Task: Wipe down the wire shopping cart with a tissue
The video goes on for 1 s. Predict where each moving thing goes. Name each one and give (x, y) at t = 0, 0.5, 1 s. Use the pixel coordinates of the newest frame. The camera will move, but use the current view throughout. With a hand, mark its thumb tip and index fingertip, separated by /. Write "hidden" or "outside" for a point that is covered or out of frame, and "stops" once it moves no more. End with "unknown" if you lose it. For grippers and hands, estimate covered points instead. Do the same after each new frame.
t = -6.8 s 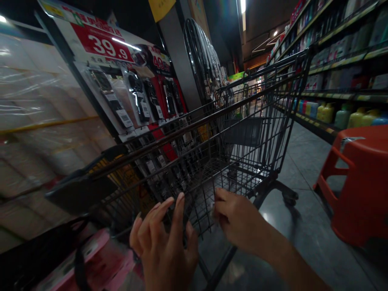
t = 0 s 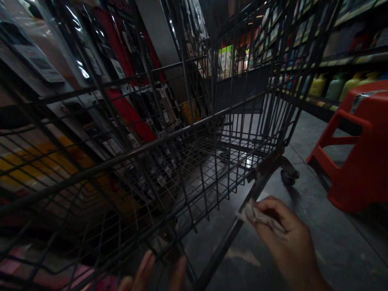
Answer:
crumpled white tissue: (255, 215) (260, 188) (255, 183)
right hand: (254, 216)/(253, 216) (262, 197)/(255, 181) (259, 176)/(253, 170)

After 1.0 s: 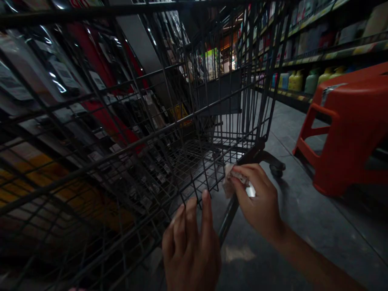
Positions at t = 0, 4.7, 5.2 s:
crumpled white tissue: (234, 181) (257, 159) (251, 187)
right hand: (238, 174)/(231, 169) (258, 161)/(248, 144) (255, 190)/(243, 186)

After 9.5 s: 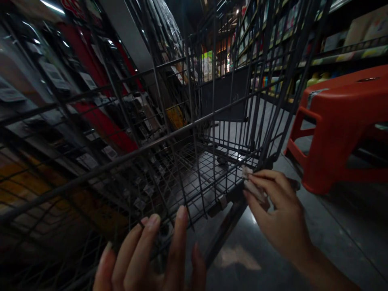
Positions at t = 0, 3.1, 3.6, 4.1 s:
crumpled white tissue: (251, 183) (260, 173) (278, 158) (256, 164)
right hand: (251, 189)/(246, 180) (265, 180)/(252, 165) (278, 159)/(273, 160) (254, 165)/(260, 178)

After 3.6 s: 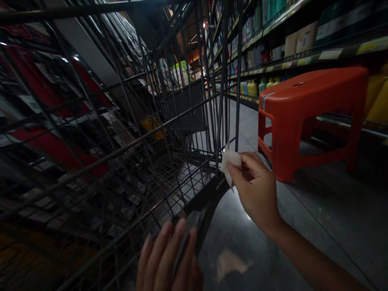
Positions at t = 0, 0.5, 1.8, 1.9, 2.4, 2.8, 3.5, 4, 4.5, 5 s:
crumpled white tissue: (230, 164) (216, 171) (245, 160) (247, 156) (230, 171) (238, 178) (213, 195) (242, 181) (204, 215) (235, 189)
right hand: (230, 166)/(226, 167) (215, 173)/(219, 185) (245, 162)/(237, 154) (246, 159)/(239, 151) (230, 174)/(228, 173) (231, 176)/(233, 175) (223, 199)/(207, 197) (240, 180)/(242, 174) (209, 219)/(197, 220) (237, 198)/(232, 191)

